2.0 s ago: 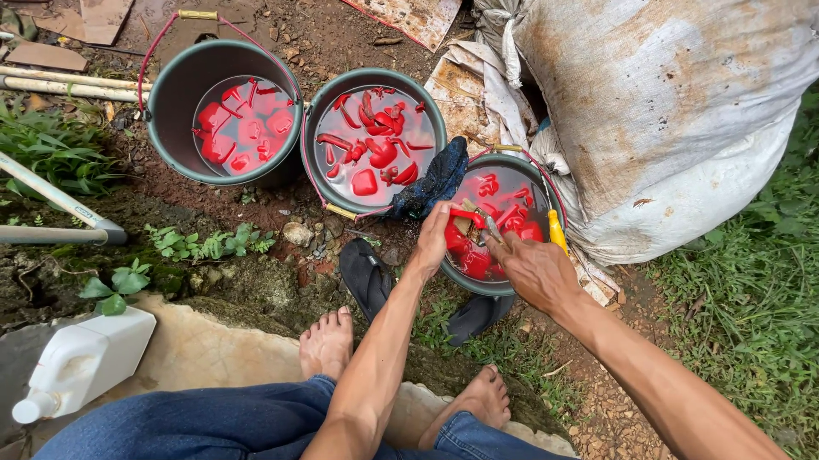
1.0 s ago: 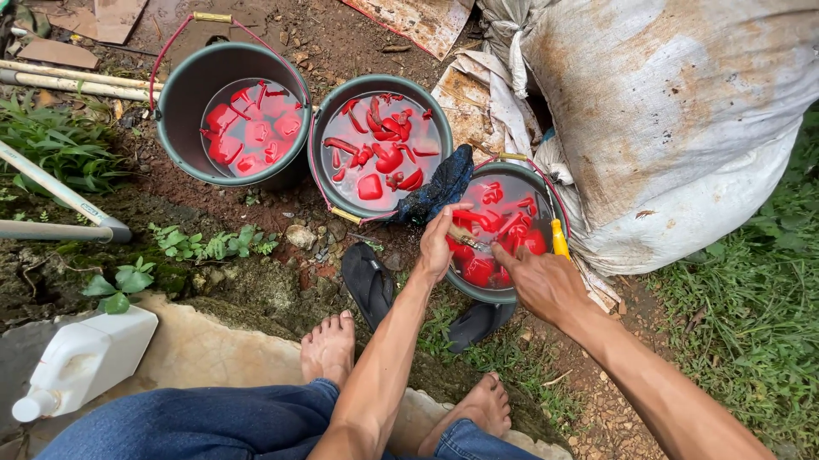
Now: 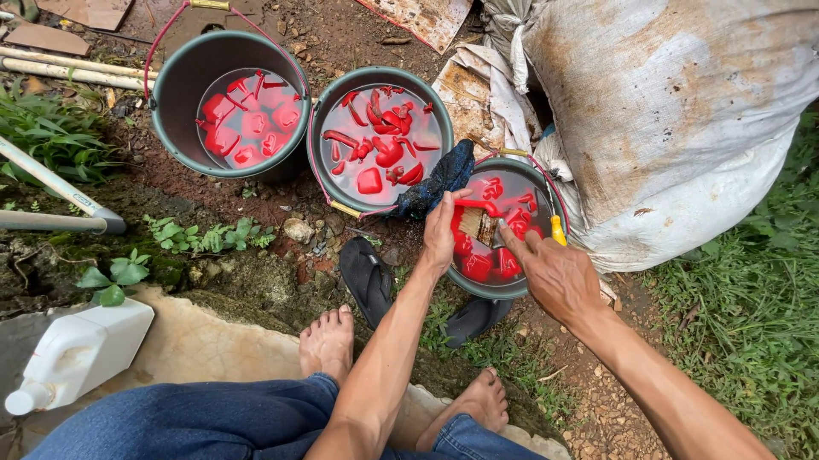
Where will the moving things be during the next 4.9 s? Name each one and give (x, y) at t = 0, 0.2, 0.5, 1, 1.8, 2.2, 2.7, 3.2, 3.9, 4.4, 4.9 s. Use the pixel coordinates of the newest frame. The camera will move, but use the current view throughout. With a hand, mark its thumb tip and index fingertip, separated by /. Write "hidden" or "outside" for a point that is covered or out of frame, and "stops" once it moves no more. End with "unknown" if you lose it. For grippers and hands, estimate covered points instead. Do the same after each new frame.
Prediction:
paintbrush: (494, 233) (488, 235) (490, 247) (489, 227) (488, 225) (487, 231) (492, 223) (538, 213) (532, 223) (519, 246) (514, 262)
red plastic scoop-shaped piece: (466, 212) (466, 212) (471, 218) (455, 215) (468, 213) (463, 217) (463, 213) (463, 208) (455, 210) (461, 225) (481, 239)
left hand: (446, 193)/(474, 191) (448, 190)/(480, 197) (456, 196)/(485, 213) (426, 190)/(462, 202) (437, 195)/(475, 210) (438, 197)/(477, 213) (434, 191)/(475, 206) (465, 196)/(466, 191) (464, 220)/(465, 190) (471, 234)/(477, 213) (480, 248)/(482, 237)
right hand: (535, 252)/(508, 230) (531, 260)/(500, 233) (524, 263)/(495, 239) (532, 251)/(510, 230) (533, 252)/(506, 231) (535, 260)/(507, 234) (535, 252)/(507, 225) (580, 240)/(560, 210) (570, 247)/(556, 221) (544, 273)/(536, 258) (529, 279)/(523, 268)

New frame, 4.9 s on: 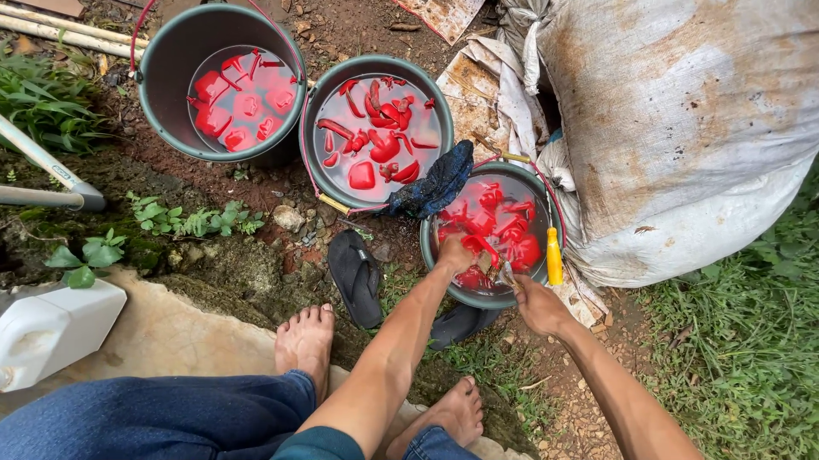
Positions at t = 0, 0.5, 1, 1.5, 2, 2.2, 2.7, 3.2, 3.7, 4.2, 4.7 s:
paintbrush: (505, 275) (520, 264) (494, 258) (507, 251) (498, 263) (496, 265) (493, 257) (481, 248) (472, 243) stops
red plastic scoop-shaped piece: (476, 245) (469, 238) (471, 228) (466, 224) (475, 228) (480, 229) (448, 223) (444, 223) (438, 219) stops
left hand: (474, 254)/(477, 244) (475, 247)/(474, 234) (464, 243)/(472, 211) (454, 216)/(466, 221) (479, 229)/(476, 217) (478, 227)/(482, 218) (426, 208)/(448, 202) (417, 204)/(450, 204) (407, 205)/(439, 201) (411, 202)/(446, 201) (402, 203)/(440, 201)
right hand: (519, 295)/(514, 282) (526, 296)/(525, 284) (519, 286)/(505, 261) (533, 289)/(518, 268) (515, 283)/(504, 275) (514, 284)/(503, 273) (518, 285)/(508, 274) (509, 275)/(499, 262) (498, 275)/(488, 260) (500, 281)/(486, 263) (501, 279)/(475, 261)

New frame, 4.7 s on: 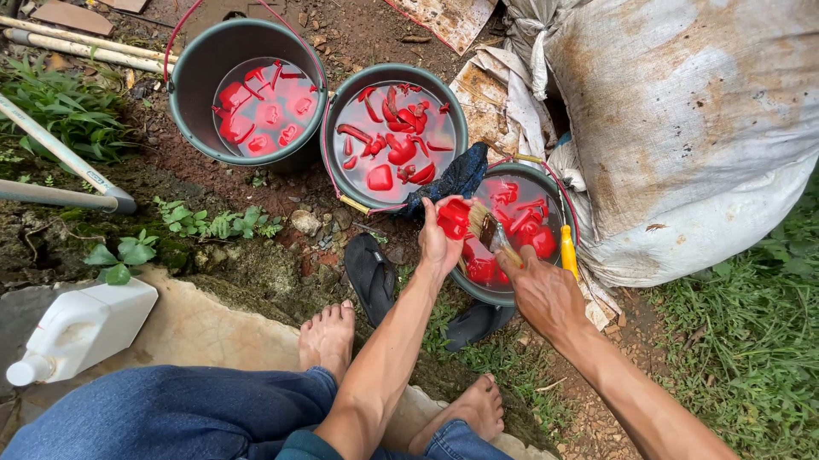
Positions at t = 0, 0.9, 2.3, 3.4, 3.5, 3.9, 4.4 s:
paintbrush: (494, 235) (517, 230) (517, 232) (492, 237) (495, 231) (497, 234) (487, 254)
red plastic scoop-shaped piece: (454, 218) (468, 220) (464, 224) (473, 216) (476, 219) stops
left hand: (421, 199)/(459, 196) (450, 196)/(472, 199) (468, 215)/(469, 204) (462, 204)/(479, 202) stops
right hand: (522, 267)/(496, 251) (540, 263)/(528, 243) (541, 261)/(530, 241) (534, 266)/(505, 245) (535, 265)/(508, 246) (534, 266)/(511, 244) (520, 272)/(508, 259)

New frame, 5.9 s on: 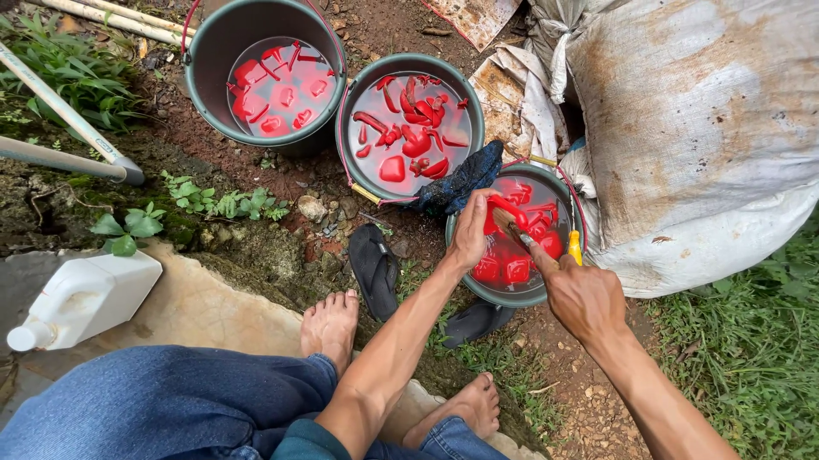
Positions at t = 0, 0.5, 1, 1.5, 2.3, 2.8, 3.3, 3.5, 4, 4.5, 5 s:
paintbrush: (518, 234) (512, 236) (522, 260) (510, 249) (523, 238) (528, 243) (544, 235) (532, 245) (547, 245) (544, 228) (547, 224)
red plastic scoop-shaped piece: (499, 212) (503, 209) (487, 207) (497, 219) (503, 214) (517, 220) (514, 218) (511, 215) (496, 227) stops
left hand: (479, 201)/(501, 199) (483, 197)/(504, 195) (464, 199)/(479, 189) (479, 212)/(493, 200) (489, 212)/(499, 197) (501, 216)/(513, 199) (496, 215)/(506, 199) (495, 214)/(505, 197) (481, 213)/(498, 200) (477, 216)/(489, 199) (471, 210)/(491, 200)
right hand: (556, 268)/(536, 247) (551, 265)/(530, 245) (547, 286)/(541, 280) (547, 277)/(533, 260) (560, 266)/(546, 260) (556, 262)/(539, 254) (571, 259)/(552, 247) (565, 260)/(546, 250) (572, 263)/(559, 253) (567, 254)/(551, 243) (575, 251)/(557, 240)

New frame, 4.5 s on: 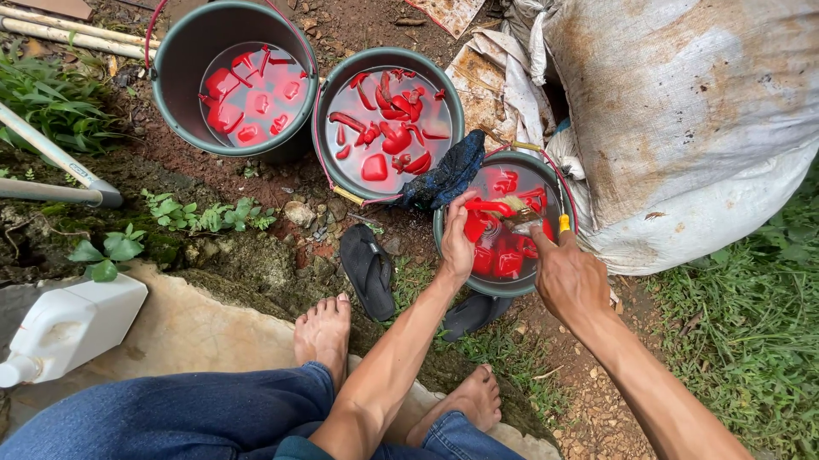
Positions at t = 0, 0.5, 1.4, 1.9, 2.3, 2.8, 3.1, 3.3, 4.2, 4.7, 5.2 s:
paintbrush: (525, 221) (527, 217) (527, 223) (505, 241) (510, 233) (511, 231) (515, 230) (522, 219) (523, 220) (534, 214) (487, 238)
red plastic scoop-shaped piece: (479, 218) (474, 220) (462, 215) (482, 213) (486, 208) (491, 212) (482, 210) (484, 215) (482, 220) (470, 219) (465, 224)
left hand: (459, 213)/(471, 194) (453, 207)/(472, 195) (479, 228)/(466, 194) (456, 202)/(475, 193) (462, 205)/(477, 189) (471, 208)/(487, 191) (463, 206)/(477, 188) (465, 211)/(480, 193) (462, 210)/(483, 197) (448, 202)/(469, 201) (458, 211)/(487, 212)
right hand: (549, 247)/(534, 235) (556, 243)/(539, 232) (554, 252)/(541, 236) (532, 258)/(519, 249) (540, 255)/(526, 244) (532, 256)/(519, 253) (542, 257)/(525, 247) (547, 244)/(532, 237) (543, 248)/(531, 238) (561, 249)/(549, 234) (515, 260)/(497, 250)

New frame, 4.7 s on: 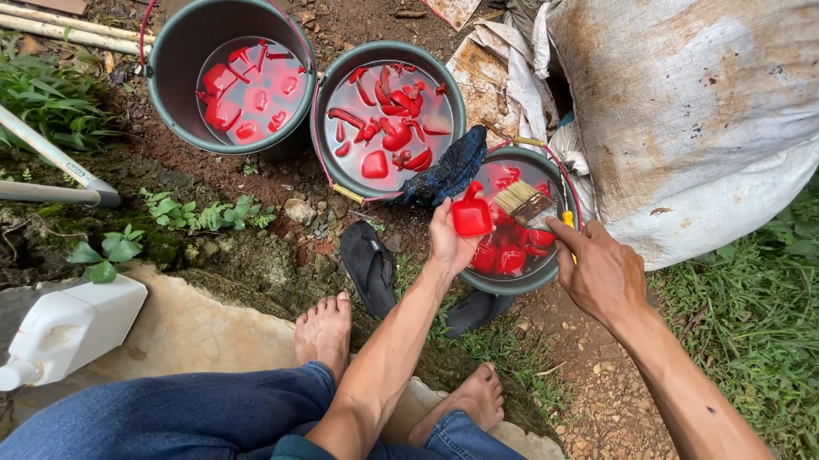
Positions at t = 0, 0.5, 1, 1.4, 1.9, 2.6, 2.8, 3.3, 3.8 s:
paintbrush: (536, 211) (488, 235) (490, 238) (523, 230) (527, 253) (543, 215) (524, 224) (548, 219) (551, 201)
red plastic scoop-shaped piece: (471, 215) (466, 220) (464, 221) (473, 214) (478, 219) (480, 214) (490, 231) (490, 224) (507, 209)
left hand: (448, 198)/(470, 197) (458, 207)/(488, 207) (440, 197)/(490, 198) (459, 203)/(470, 204) (476, 205)/(476, 221) (503, 226)/(478, 216) (507, 242)/(490, 221) (494, 250)/(488, 226) (515, 229)/(507, 199)
right hand: (564, 246)/(551, 230) (517, 258)/(498, 248) (518, 260)/(500, 245) (547, 257)/(540, 248) (544, 290)/(537, 266) (564, 253)/(558, 240) (557, 252)/(548, 240) (568, 248)/(564, 243) (571, 238)/(569, 230)

